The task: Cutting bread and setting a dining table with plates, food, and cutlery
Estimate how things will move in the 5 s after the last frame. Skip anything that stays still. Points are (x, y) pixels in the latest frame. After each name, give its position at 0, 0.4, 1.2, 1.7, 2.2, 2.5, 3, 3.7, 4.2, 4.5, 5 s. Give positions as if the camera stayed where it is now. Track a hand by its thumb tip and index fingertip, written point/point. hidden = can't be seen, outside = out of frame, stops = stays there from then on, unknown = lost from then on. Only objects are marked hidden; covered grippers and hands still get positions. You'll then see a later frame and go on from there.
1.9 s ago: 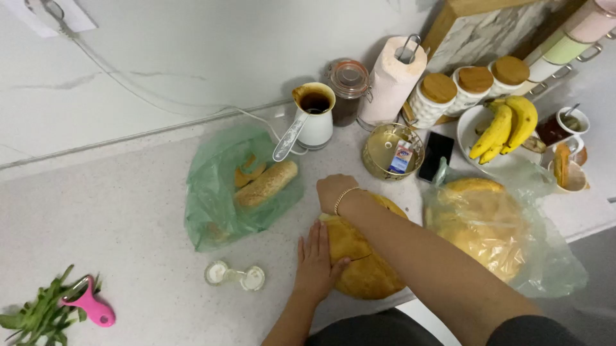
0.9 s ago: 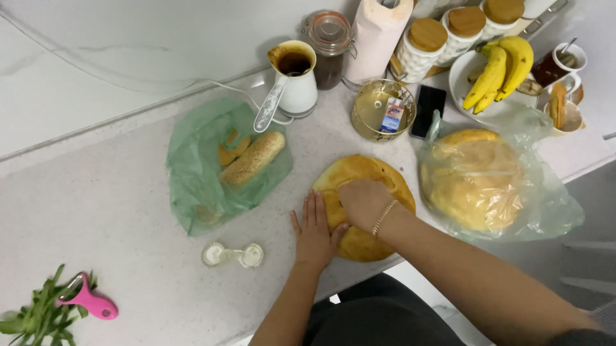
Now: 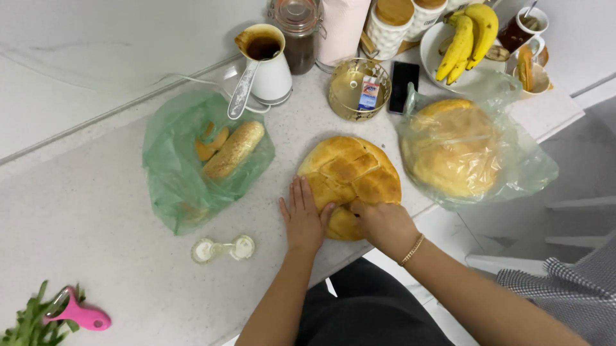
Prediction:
black-handled knife: (352, 211) (351, 212) (378, 246) (431, 244) (341, 137) (331, 141) (341, 149) (358, 162) (377, 172) (375, 177) (398, 192)
left hand: (333, 203)/(304, 178) (333, 203)/(303, 178) (334, 201)/(302, 177) (326, 199)/(300, 177) (342, 165)/(315, 146) (339, 165)/(316, 147) (337, 164)/(315, 148) (337, 165)/(313, 148) (380, 218)/(362, 178) (387, 219)/(360, 177) (389, 219)/(360, 180)
right hand: (359, 219)/(366, 220) (365, 224)/(368, 227) (386, 264)/(381, 249) (442, 262)/(439, 245) (348, 135)/(351, 136) (320, 124)/(326, 126) (345, 144)/(349, 147) (375, 163)/(375, 172) (386, 177)/(380, 171) (390, 183)/(381, 177) (409, 197)/(409, 198)

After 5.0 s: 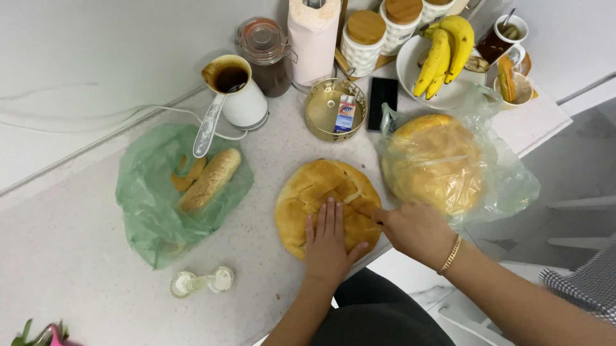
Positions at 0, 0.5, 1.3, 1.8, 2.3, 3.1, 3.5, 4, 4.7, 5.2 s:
round golden bread loaf: (328, 210) (327, 209) (329, 208) (326, 207) (324, 209) (325, 210) (326, 209) (326, 208) (322, 200) (324, 191)
black-handled knife: (373, 220) (378, 226) (396, 250) (393, 236) (380, 221) (390, 234) (383, 231) (406, 219) (366, 163) (368, 177)
left hand: (369, 244)/(339, 204) (366, 241)/(337, 203) (365, 240)/(338, 203) (365, 239)/(342, 199) (366, 251)/(349, 211) (367, 249)/(350, 213) (366, 249)/(351, 213) (331, 199)/(303, 178) (297, 160)/(280, 169) (260, 158)/(281, 157)
right hand: (384, 226)/(385, 225) (382, 231)/(378, 225) (406, 274)/(401, 257) (407, 251)/(395, 239) (393, 232)/(385, 226) (403, 247)/(391, 238) (393, 243)/(384, 234) (411, 234)/(405, 216) (346, 205)/(365, 199) (383, 200)/(371, 181)

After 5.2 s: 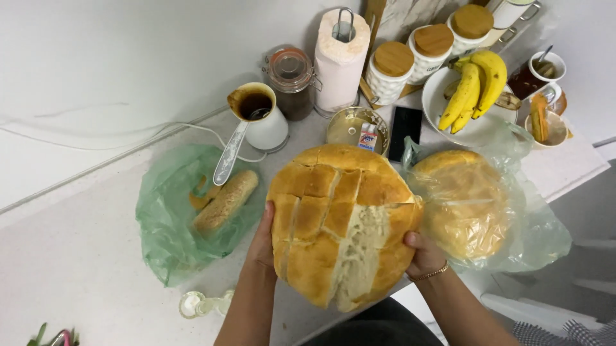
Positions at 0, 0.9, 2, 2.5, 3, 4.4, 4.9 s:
round golden bread loaf: (342, 226) (308, 241) (301, 251) (303, 253) (300, 241) (304, 229) (298, 238)
black-handled knife: (387, 211) (389, 227) (343, 243) (333, 231) (336, 232) (352, 296) (377, 232)
left hand: (280, 194)/(300, 190) (257, 249)/(281, 230) (255, 256)/(261, 240) (259, 254)/(267, 238) (258, 237)/(266, 233) (258, 231)/(263, 224) (253, 230)/(256, 232)
right hand: (401, 238)/(389, 215) (389, 255)/(397, 238) (351, 251)/(352, 239) (342, 238)/(340, 230) (346, 237)/(344, 231) (360, 299)/(358, 295) (381, 246)/(391, 235)

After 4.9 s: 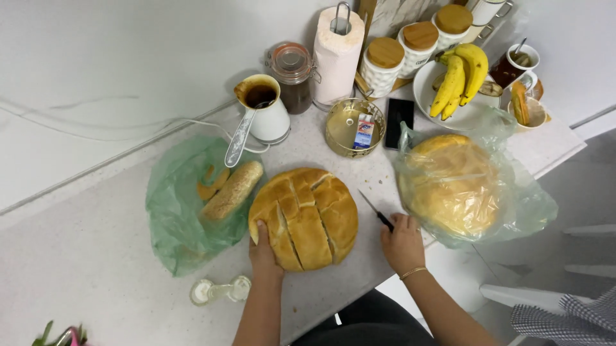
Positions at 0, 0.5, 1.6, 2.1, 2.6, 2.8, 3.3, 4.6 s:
round golden bread loaf: (304, 219) (300, 219) (285, 217) stops
long chunk of bread: hidden (342, 225) (356, 215) (362, 239) (346, 224) (341, 221) (515, 244) outside
left hand: (261, 214)/(262, 219) (256, 212)/(263, 217) (346, 227)/(307, 195) (338, 253)/(333, 216) (322, 229)/(315, 209) (311, 228)/(304, 208) (442, 233)/(440, 197) outside
right hand: (383, 227)/(392, 217) (334, 217)/(343, 179) (370, 193)/(386, 199) (405, 211)/(383, 206) (387, 202)/(379, 212) (370, 238)/(375, 214) (580, 263)/(536, 234) outside

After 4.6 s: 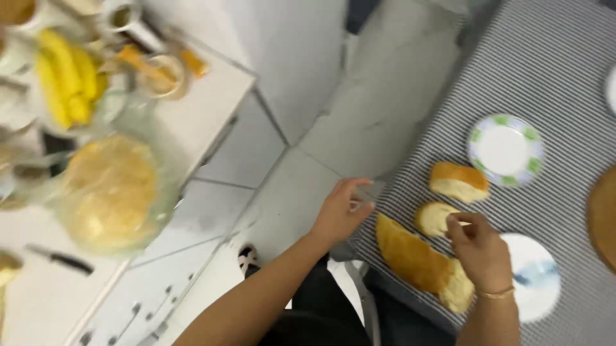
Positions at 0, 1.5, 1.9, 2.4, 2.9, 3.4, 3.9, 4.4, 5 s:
round golden bread loaf: (7, 269) outside outside outside outside outside outside outside outside
black-handled knife: (62, 259) hidden hidden (62, 261) outside outside outside outside outside
left hand: (372, 204)/(371, 183) outside outside outside outside outside outside outside outside
right hand: (450, 220)/(449, 224) outside outside (88, 267)/(97, 243) outside outside outside outside outside

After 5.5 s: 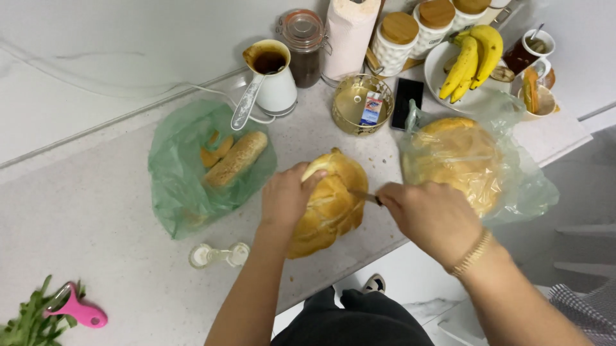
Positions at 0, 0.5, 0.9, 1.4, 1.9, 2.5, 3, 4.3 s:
round golden bread loaf: (327, 203) (304, 215) (320, 223) (313, 222) (294, 219) (307, 210) (299, 211) (294, 218)
black-handled knife: (371, 198) (369, 201) (373, 205) (380, 211) (389, 218) (389, 218) (389, 218) hidden
curved crusty chunk of bread: hidden hidden hidden (368, 220) (360, 208) (369, 198) (384, 173) (355, 173)
left hand: (323, 172)/(311, 170) (296, 180)/(292, 185) (316, 183)/(318, 189) (309, 179)/(323, 174) (292, 177)/(300, 177) (271, 197)/(289, 176) (280, 211)/(275, 193) (332, 167)/(332, 165)
right hand: (383, 202)/(384, 200) (374, 192)/(378, 192) (342, 202)/(327, 179) (357, 190)/(340, 173) (374, 178)/(346, 161) (372, 185)/(363, 174) (393, 162)/(386, 159) (388, 171)/(370, 168)

